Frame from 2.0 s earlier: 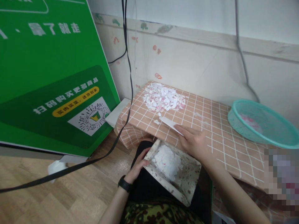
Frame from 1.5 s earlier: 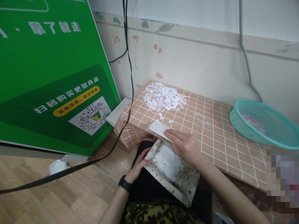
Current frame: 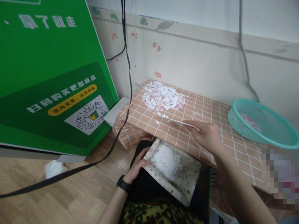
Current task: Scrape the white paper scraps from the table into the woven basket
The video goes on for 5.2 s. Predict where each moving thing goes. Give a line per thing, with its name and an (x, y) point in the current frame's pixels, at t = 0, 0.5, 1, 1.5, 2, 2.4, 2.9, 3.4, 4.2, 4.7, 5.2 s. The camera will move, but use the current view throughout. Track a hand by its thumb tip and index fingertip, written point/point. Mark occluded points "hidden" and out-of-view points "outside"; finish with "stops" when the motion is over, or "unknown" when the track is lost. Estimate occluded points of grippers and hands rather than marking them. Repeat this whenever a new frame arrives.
square woven basket: (171, 170) (171, 171) (171, 171) (170, 171) (171, 171) (170, 171) (170, 170) (170, 170) (165, 165) stops
white plastic scraper card: (180, 123) (179, 120) (177, 118) (163, 124) (176, 123) (172, 127) (187, 123) (189, 125) (187, 150) (179, 132) (163, 130)
left hand: (147, 162)/(151, 148) (147, 162)/(151, 148) (147, 162)/(151, 148) (147, 162)/(151, 148) (147, 162)/(151, 148) (147, 162)/(151, 148) (147, 161)/(151, 148) (147, 161)/(151, 148) (141, 156)/(143, 148) (141, 156)/(143, 147) (143, 158)/(146, 148)
right hand: (189, 125)/(183, 122) (187, 122)/(183, 121) (183, 120)/(179, 119) (172, 132)/(165, 126) (183, 132)/(179, 126) (180, 136)/(174, 129) (191, 129)/(188, 124) (193, 126)/(189, 124) (198, 158)/(190, 151) (185, 138)/(181, 134) (176, 139)/(165, 134)

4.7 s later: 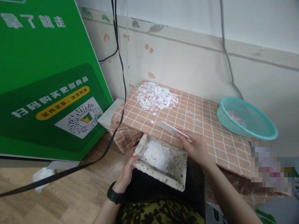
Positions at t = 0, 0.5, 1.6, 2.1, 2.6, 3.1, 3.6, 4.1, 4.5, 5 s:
white plastic scraper card: (172, 129) (157, 129) (181, 122) (295, 144) (280, 136) (162, 113) (171, 115) (181, 113) (176, 114) (179, 119)
right hand: (178, 135)/(174, 131) (169, 136)/(159, 132) (184, 127)/(183, 124) (295, 150)/(298, 143) (282, 143)/(287, 135) (168, 114)/(164, 113) (176, 116)/(172, 116) (186, 114)/(184, 114) (181, 117)/(178, 116) (182, 120)/(179, 120)

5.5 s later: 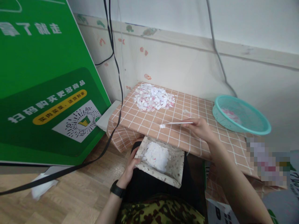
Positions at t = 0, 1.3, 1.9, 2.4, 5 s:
white plastic scraper card: (178, 124) (141, 134) (157, 119) (184, 119) (170, 120)
right hand: (182, 125)/(180, 126) (151, 143)/(143, 136) (159, 129)/(154, 121) (185, 126)/(183, 119) (191, 159)/(190, 159)

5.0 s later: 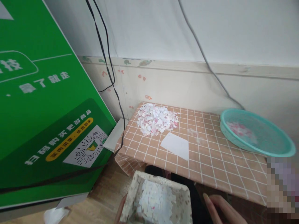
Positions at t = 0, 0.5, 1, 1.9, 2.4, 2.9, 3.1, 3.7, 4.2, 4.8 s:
white plastic scraper card: (176, 146) (176, 144) (190, 131) (183, 134) (180, 137) (177, 136) (177, 139) (177, 136) (175, 137) (174, 135)
right hand: (205, 197)/(204, 196) (178, 150)/(184, 138) (193, 135)/(193, 132) (185, 136)/(186, 138) (184, 137)/(187, 141) (181, 138)/(183, 139) (180, 139)/(184, 142) (181, 139)/(179, 134) (179, 140)/(178, 136) (178, 138)/(177, 132)

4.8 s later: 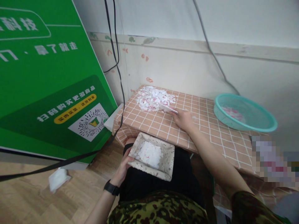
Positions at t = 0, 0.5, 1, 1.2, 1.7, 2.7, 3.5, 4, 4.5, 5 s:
white plastic scraper card: (169, 109) (171, 110) (175, 112) (177, 112) (173, 113) hidden (167, 113) (168, 114) (167, 115) (169, 114)
right hand: (172, 112)/(172, 109) (174, 112)/(176, 115) (177, 112)/(183, 118) (179, 111)/(185, 117) (176, 113)/(179, 116) unknown

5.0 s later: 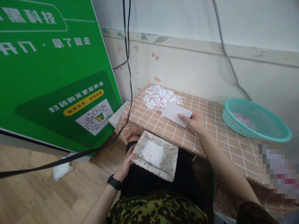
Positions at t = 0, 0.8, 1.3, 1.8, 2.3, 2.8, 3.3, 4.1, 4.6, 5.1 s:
white plastic scraper card: (177, 114) (153, 127) (177, 126) (176, 115) (180, 112) (178, 111) (178, 112) (186, 118) (171, 127) (197, 117)
right hand: (179, 115)/(182, 120) (161, 137)/(154, 129) (183, 133)/(178, 127) (179, 121)/(177, 119) (183, 117)/(183, 120) (181, 114)/(180, 117) (182, 114)/(181, 114) (192, 121)/(189, 121) (182, 137)/(175, 130) (200, 122)/(200, 124)

